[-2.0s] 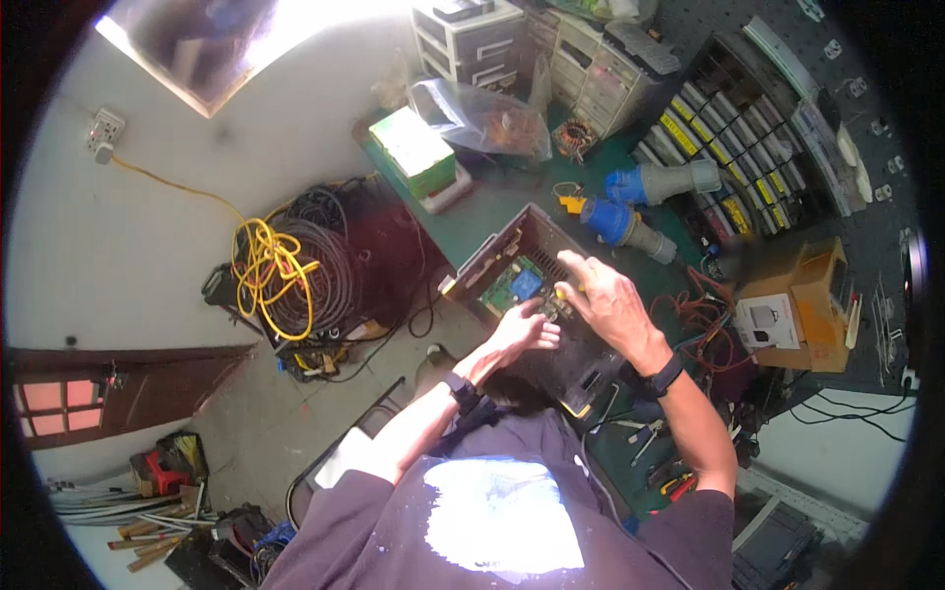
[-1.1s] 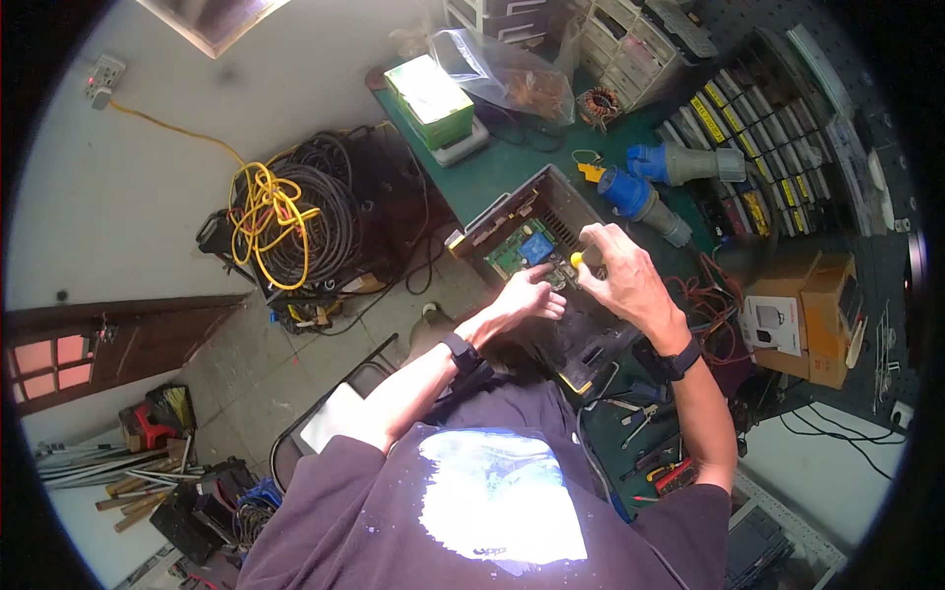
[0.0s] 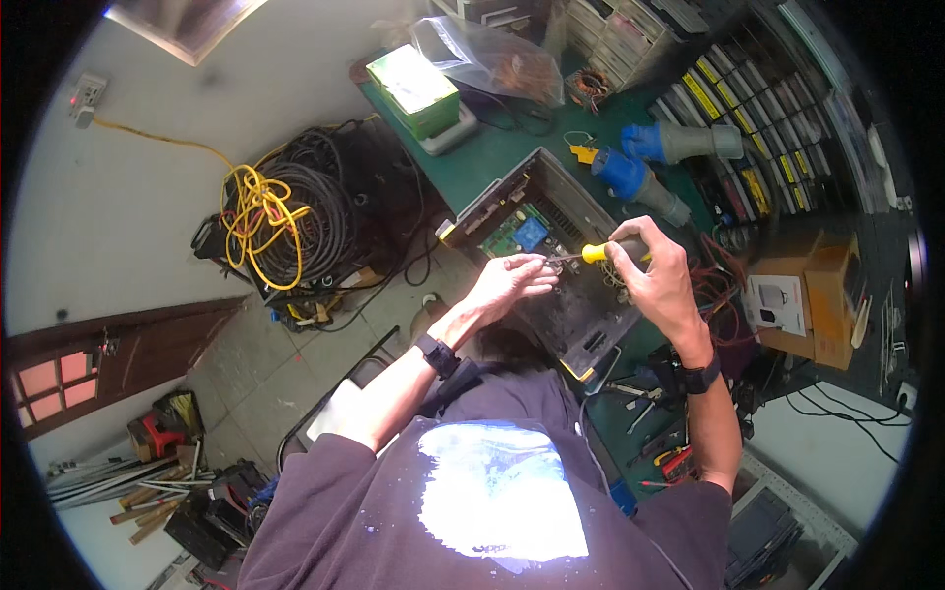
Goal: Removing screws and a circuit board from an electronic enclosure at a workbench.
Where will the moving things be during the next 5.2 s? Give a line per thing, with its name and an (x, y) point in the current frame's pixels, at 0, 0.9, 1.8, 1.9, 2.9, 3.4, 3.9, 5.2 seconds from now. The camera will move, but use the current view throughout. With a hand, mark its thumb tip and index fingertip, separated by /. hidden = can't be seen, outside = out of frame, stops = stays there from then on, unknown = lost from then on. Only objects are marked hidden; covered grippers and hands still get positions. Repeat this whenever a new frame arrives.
left hand: (537, 259)/(545, 260) (537, 264)/(550, 261) (522, 278)/(535, 281) (517, 277)/(529, 283) (522, 276)/(528, 281) (524, 276)/(530, 284) (521, 276)/(523, 282) (526, 275)/(532, 283)
right hand: (616, 247)/(623, 239) (631, 258)/(638, 253) (616, 264)/(623, 255) (614, 264)/(622, 255) (595, 276)/(597, 254) (587, 264)/(601, 247) (583, 268)/(594, 249) (589, 267)/(598, 240)

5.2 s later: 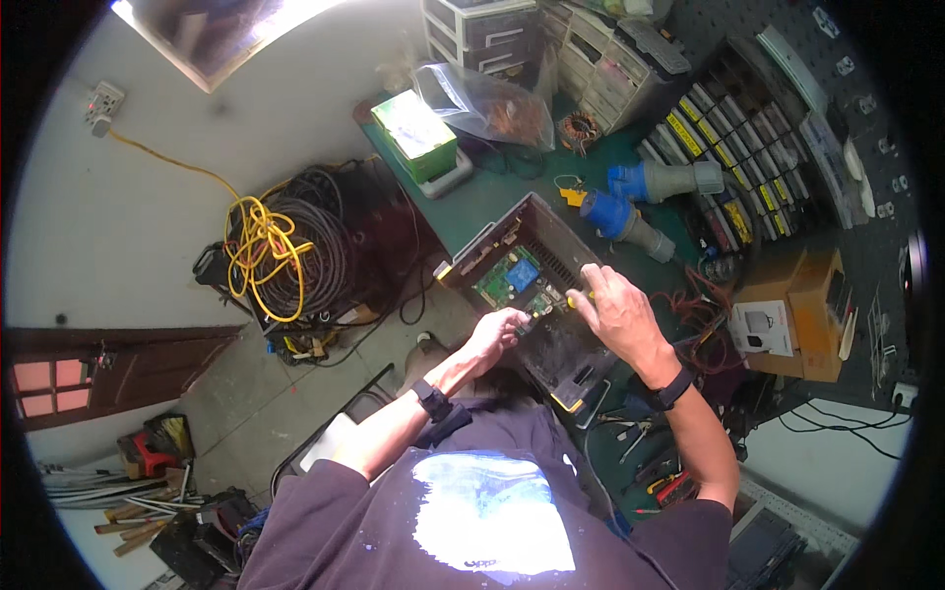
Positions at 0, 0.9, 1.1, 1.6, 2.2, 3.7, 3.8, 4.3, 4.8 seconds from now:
yellow and black screwdriver: (573, 301) (577, 301) (578, 298) (577, 301) (578, 299) (579, 300) (579, 297) (577, 297) (594, 296)
right hand: (577, 304)/(585, 278) (586, 305)/(587, 280) (590, 302)/(589, 276) (586, 305)/(588, 281) (585, 304)/(590, 277) (588, 301)/(592, 278) (588, 303)/(589, 279) (584, 296)/(590, 279) (612, 295)/(619, 276)

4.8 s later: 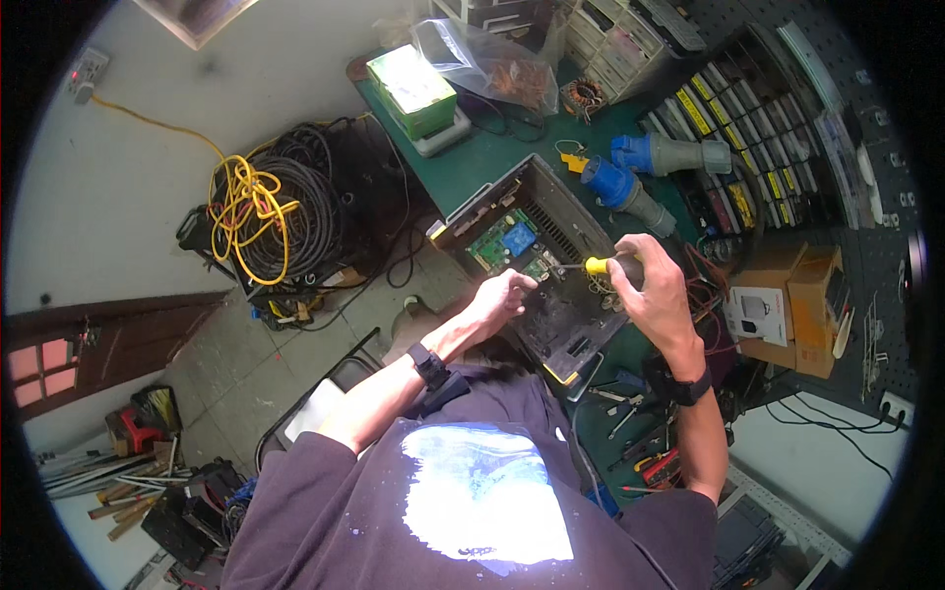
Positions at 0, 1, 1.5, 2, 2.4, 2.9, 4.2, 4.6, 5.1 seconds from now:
yellow and black screwdriver: (598, 265) (675, 356) (633, 336) stops
small green circuit board: (536, 270) (536, 270) (536, 270) (536, 270) (536, 270) (536, 270) (542, 301) (540, 310) (542, 311)
left hand: (521, 276)/(533, 285) (489, 265)/(480, 283) (516, 265)/(532, 279) (557, 254)/(587, 286) (556, 266)/(578, 245) (526, 282)/(518, 264) (531, 285)/(539, 320) (525, 283)/(527, 333) (532, 280)/(532, 340)
right hand: (616, 266)/(624, 247) (671, 372)/(677, 372) (627, 354)/(636, 349) (606, 279)/(577, 254) (574, 260)/(552, 240) (602, 313)/(596, 305) (585, 311)/(575, 337) (584, 309)/(571, 326) (578, 313)/(571, 321)

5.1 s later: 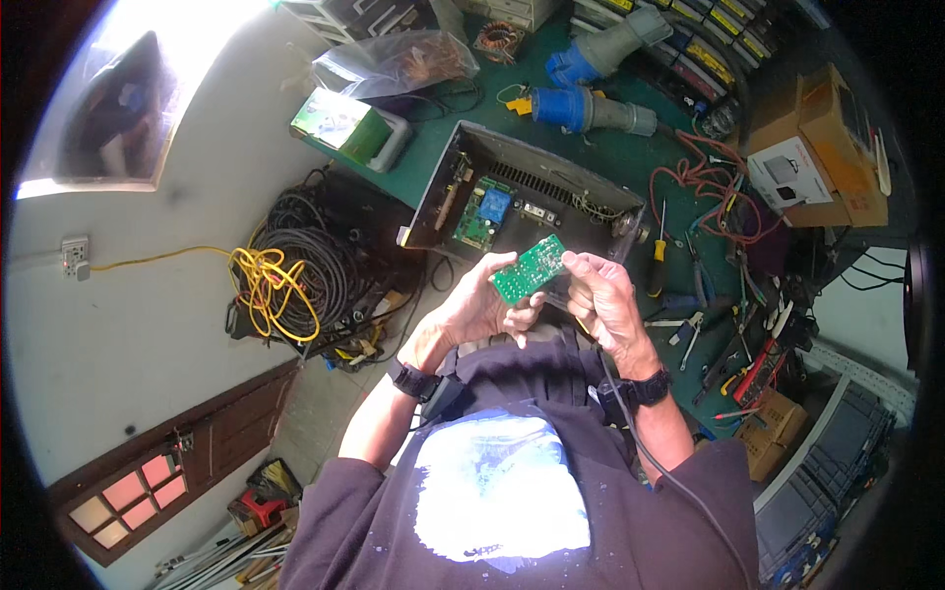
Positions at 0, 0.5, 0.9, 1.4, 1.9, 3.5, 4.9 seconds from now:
small green circuit board: (529, 270) (546, 276) (521, 308) (526, 370) (579, 418) (566, 503) hidden
left hand: (507, 243)/(533, 302) (530, 296)/(536, 264) (501, 332)/(516, 281) (499, 379)/(527, 338) (552, 415)/(585, 383) (603, 411)/(613, 400) (506, 240)/(507, 223)
right hand: (570, 257)/(565, 267) (590, 270)/(585, 289) (576, 310)/(567, 335) (561, 395)/(551, 399) (585, 447)/(577, 443) (573, 491)/(574, 489) (671, 327)/(668, 347)

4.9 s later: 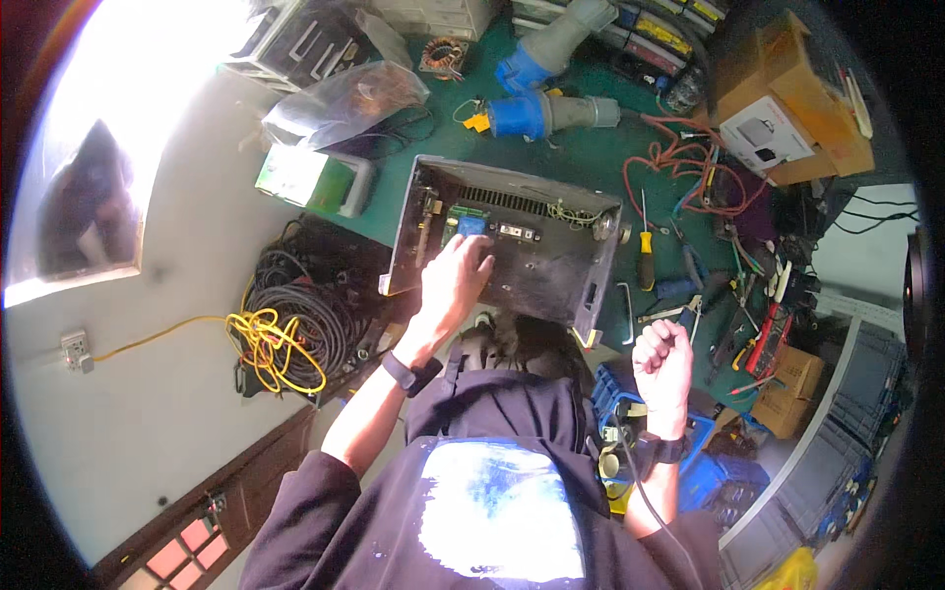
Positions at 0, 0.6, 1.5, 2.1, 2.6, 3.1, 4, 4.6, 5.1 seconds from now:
left hand: (489, 263)/(486, 246) (490, 249)/(484, 223) (491, 264)/(494, 246) (472, 327)/(476, 312) (450, 307)/(446, 298) (463, 292)/(460, 284) (453, 294)/(420, 268) (462, 294)/(422, 264) (464, 290)/(411, 267)
right hand: (669, 319)/(669, 341) (652, 309)/(643, 292) (658, 196)/(654, 208) (584, 141)/(581, 139) (643, 164)/(635, 154) (655, 256)/(654, 243) (705, 344)/(710, 341) (696, 307)/(703, 303) (642, 272)/(659, 263)

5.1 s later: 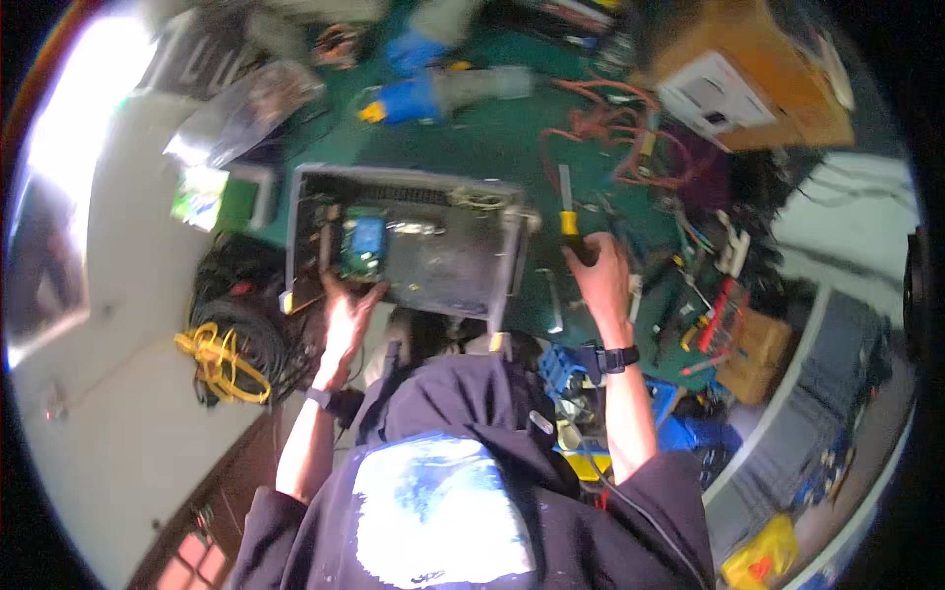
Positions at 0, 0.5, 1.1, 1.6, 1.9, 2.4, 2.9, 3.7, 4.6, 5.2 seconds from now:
yellow and black screwdriver: (570, 223) (641, 222) (305, 281) (307, 286) (293, 302) (293, 308) (292, 305) (302, 292) (298, 320) (307, 299)
left hand: (383, 286)/(333, 266) (401, 276)/(359, 267) (407, 271)/(372, 266) (404, 271)/(365, 260) (404, 273)/(367, 262) (410, 268)/(368, 259) (406, 265)/(365, 257) (412, 267)/(371, 257) (370, 266)/(360, 253) (382, 248)/(377, 237)
right hand: (575, 255)/(595, 244) (651, 241)/(665, 234) (353, 254)/(336, 232) (342, 259)/(323, 243) (335, 274)/(307, 270) (323, 290)/(315, 274) (314, 285)/(313, 272) (310, 279)/(329, 279) (319, 297)/(303, 287) (326, 280)/(313, 268)

